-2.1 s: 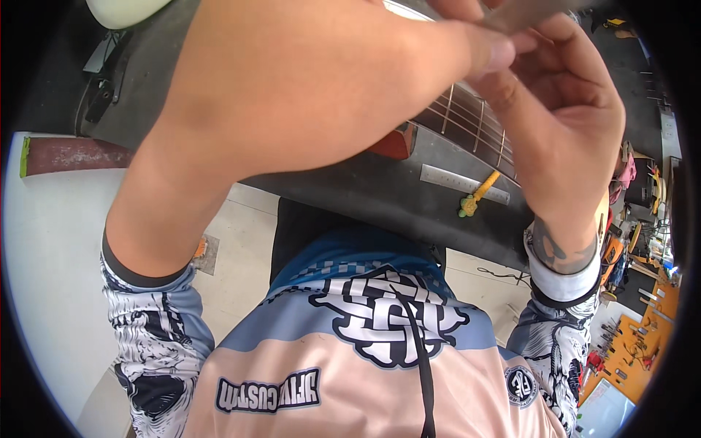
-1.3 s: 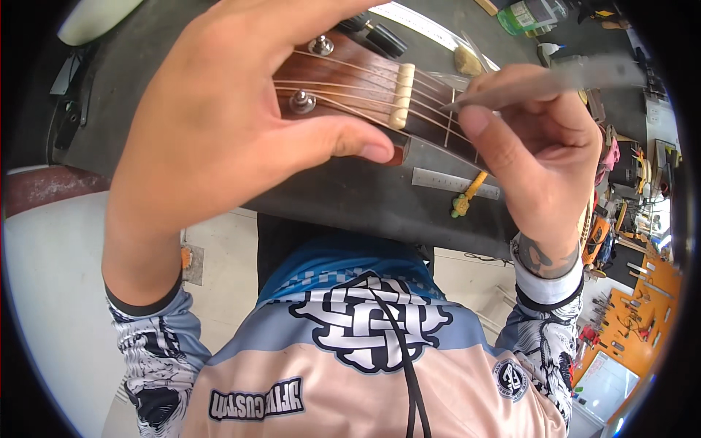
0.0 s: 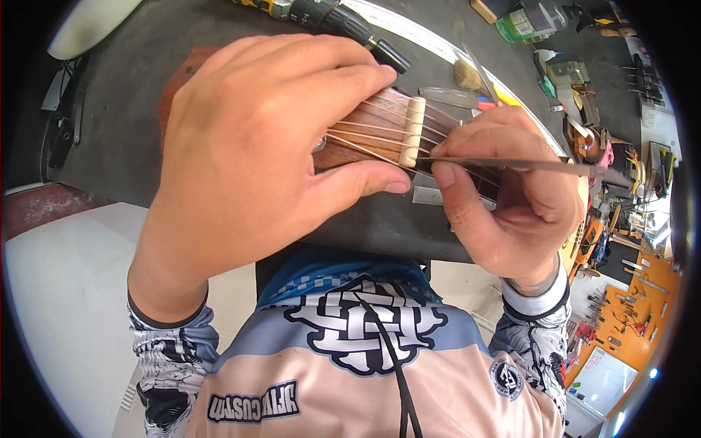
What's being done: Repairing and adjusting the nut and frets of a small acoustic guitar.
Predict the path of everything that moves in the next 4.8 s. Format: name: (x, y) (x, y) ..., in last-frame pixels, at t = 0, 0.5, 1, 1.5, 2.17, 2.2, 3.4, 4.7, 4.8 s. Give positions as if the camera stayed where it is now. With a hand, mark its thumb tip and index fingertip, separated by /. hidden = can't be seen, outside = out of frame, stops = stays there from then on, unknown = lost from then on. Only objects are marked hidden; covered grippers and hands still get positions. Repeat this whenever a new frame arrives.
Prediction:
silver snap-off knife blade: (513, 164) (513, 171) (541, 147) (367, 35) (345, 17) (345, 16) (541, 136) (371, 190) (370, 192)
left hand: (370, 179)/(378, 75) (378, 174)/(387, 70) (365, 175)/(380, 78) (327, 130)/(315, 34) (310, 106)/(305, 21) (309, 106)/(304, 21) (317, 109)/(349, 9) (312, 129)/(339, 110) (311, 132)/(343, 115)
right hand: (455, 164)/(456, 146) (457, 166)/(460, 147) (478, 167)/(487, 143) (394, 98)/(394, 53) (378, 79)/(374, 33) (378, 79)/(375, 32) (493, 176)/(520, 142) (411, 204)/(413, 178) (408, 205)/(411, 180)

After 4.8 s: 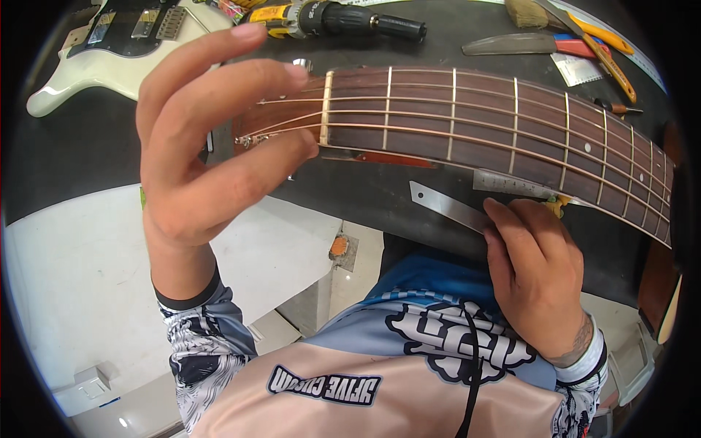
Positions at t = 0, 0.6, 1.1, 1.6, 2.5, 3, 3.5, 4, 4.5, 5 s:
silver snap-off knife blade: (459, 212) (468, 214) (426, 234) stops
paintbrush with yellow handle: (567, 22) (567, 22) (567, 22) (567, 22) (567, 22) (567, 22) (567, 22) (567, 22) (565, 5) hidden
metal file with orange handle: (586, 38) (586, 38) (586, 38) (586, 38) (586, 38) (586, 38) (586, 38) (586, 38) (571, 17) (442, 83)
left hand: (296, 156)/(297, 134) (257, 131)/(230, 132) (271, 176)/(266, 159) (305, 178)/(309, 157) (322, 164)/(318, 145) (282, 166)/(256, 142) (288, 179)/(261, 117) (292, 186)/(250, 134) (261, 190)/(188, 146) (291, 162)/(227, 124)
right hand: (497, 238)/(494, 203) (508, 246)/(508, 221) (458, 231)/(412, 200) (439, 196)/(430, 169) (456, 181)/(429, 150) unknown

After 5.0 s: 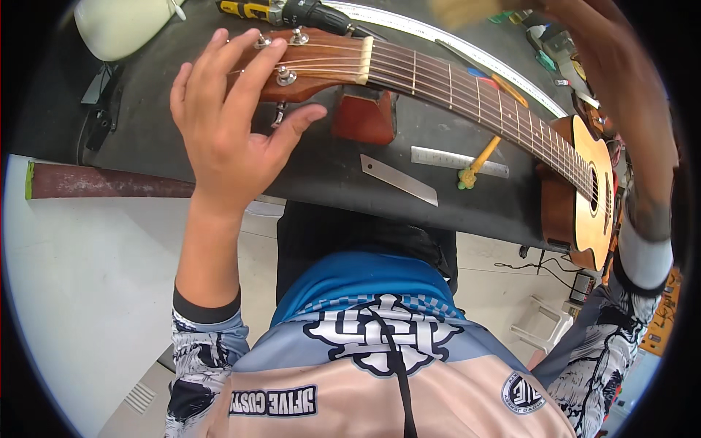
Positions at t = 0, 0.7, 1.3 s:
paintbrush with yellow handle: (504, 4) outside outside
right hand: (545, 18)/outside outside outside

